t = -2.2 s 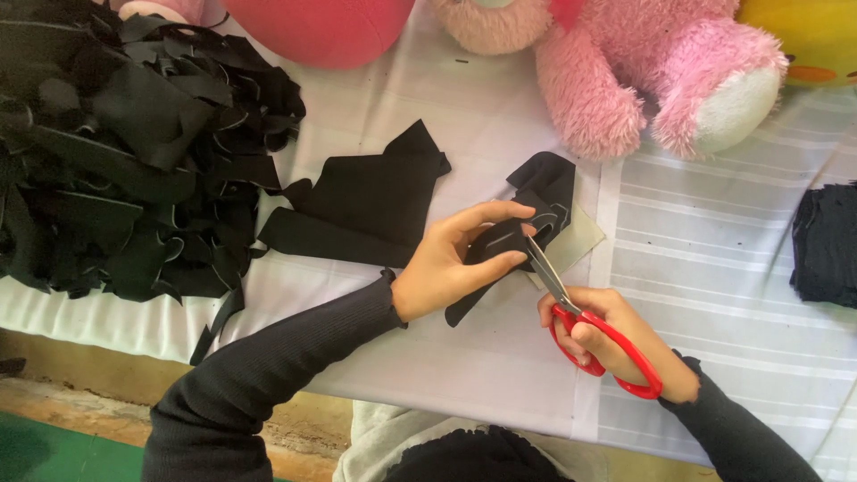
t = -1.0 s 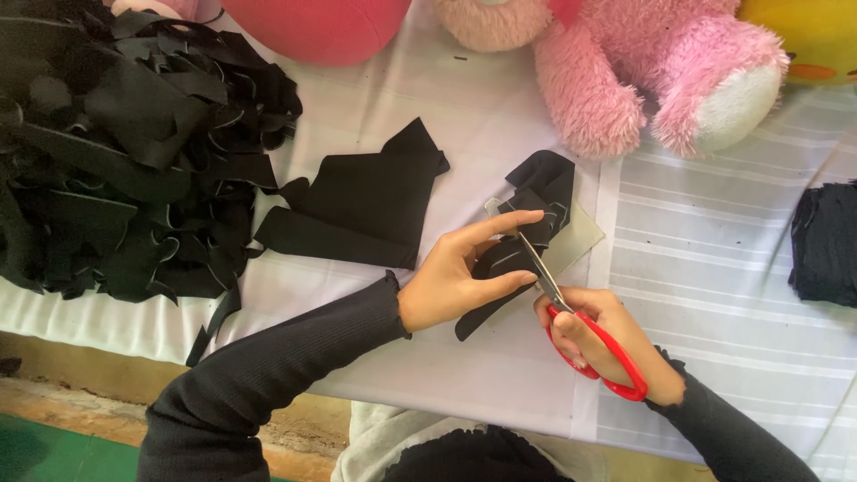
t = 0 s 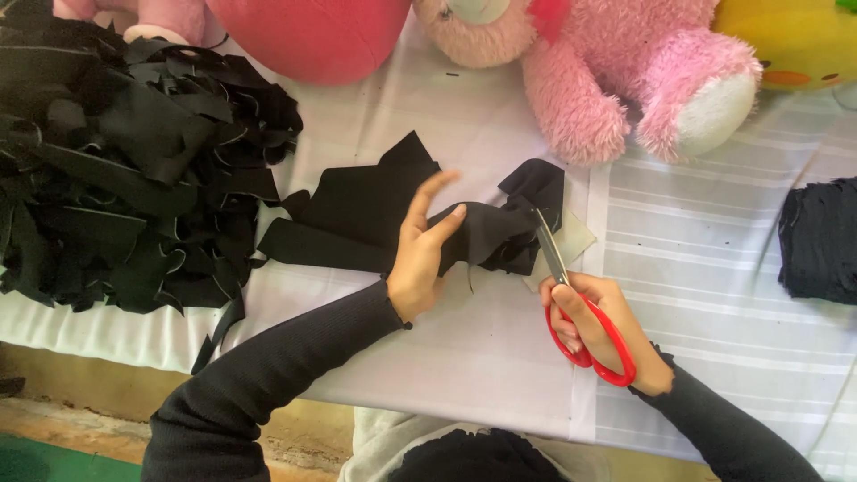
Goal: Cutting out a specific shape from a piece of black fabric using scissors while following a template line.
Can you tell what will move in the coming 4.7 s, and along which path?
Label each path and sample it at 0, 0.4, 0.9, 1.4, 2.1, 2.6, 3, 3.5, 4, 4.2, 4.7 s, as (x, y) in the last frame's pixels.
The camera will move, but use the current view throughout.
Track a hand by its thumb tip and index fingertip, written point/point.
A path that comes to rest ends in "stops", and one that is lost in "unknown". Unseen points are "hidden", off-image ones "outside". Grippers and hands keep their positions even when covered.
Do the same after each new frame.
red-handled scissors: (564, 284) (566, 282) (560, 290) (555, 303) (555, 304) (557, 303) (558, 302) (558, 300) (553, 308) (552, 310) (557, 304)
black fabric piece with traced outline: (479, 233) (498, 264) (486, 235) (481, 229) (484, 242) (483, 239) (481, 238) (480, 235) (478, 235) (478, 235) (502, 260)
left hand: (462, 208)/(457, 172) (498, 248)/(505, 237) (500, 240)/(510, 220) (507, 249)/(509, 204) (504, 261)/(515, 211) (508, 259)/(513, 201) (511, 262)/(510, 196) (503, 252)/(509, 196) (503, 251)/(503, 188) (504, 251)/(503, 185) (523, 293)/(527, 208)
right hand: (556, 285)/(542, 310) (558, 282)/(542, 306) (549, 293)/(536, 318) (553, 313)/(529, 333) (545, 319)/(533, 335) (544, 310)/(537, 330) (544, 300)/(540, 330) (536, 293)/(553, 331) (532, 304)/(555, 340) (563, 317)/(538, 346) (565, 314)/(541, 338)

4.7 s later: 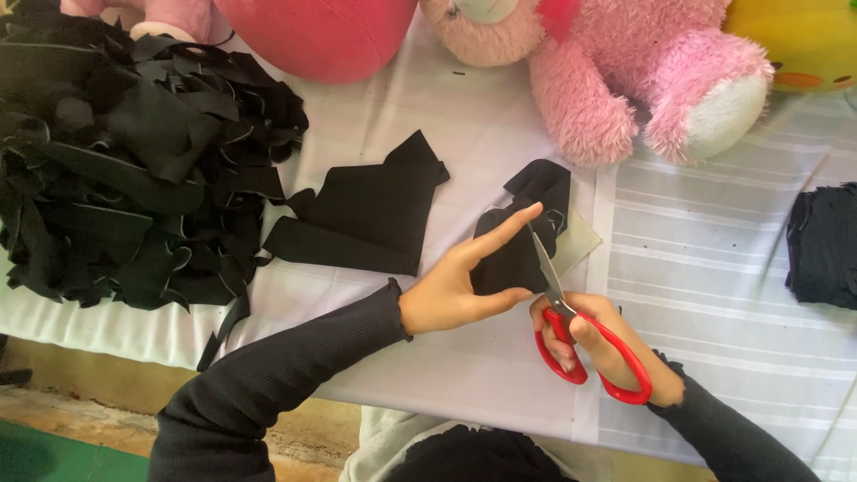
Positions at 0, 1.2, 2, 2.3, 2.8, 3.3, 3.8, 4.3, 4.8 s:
red-handled scissors: (562, 307) (562, 300) (564, 312) (562, 312) (564, 307) (564, 306) (565, 307) (561, 302) (590, 264)
black fabric piece with traced outline: (508, 261) (509, 259) (524, 284) (523, 287) (523, 284) (522, 284) (527, 291) (525, 290) (491, 240)
left hand: (528, 295)/(534, 209) (529, 294)/(525, 203) (539, 315)/(533, 210) (540, 318)/(532, 212) (538, 314)/(529, 211) (535, 312)/(531, 213) (539, 325)/(538, 222) (538, 323)/(536, 223) (494, 245)/(462, 171)
right hand: (571, 317)/(545, 340) (549, 298)/(551, 338) (571, 324)/(556, 360) (568, 321)/(560, 358) (561, 310)/(561, 344) (566, 316)/(551, 344) (571, 313)/(554, 348) (562, 298)/(560, 354) (559, 285)/(593, 253)

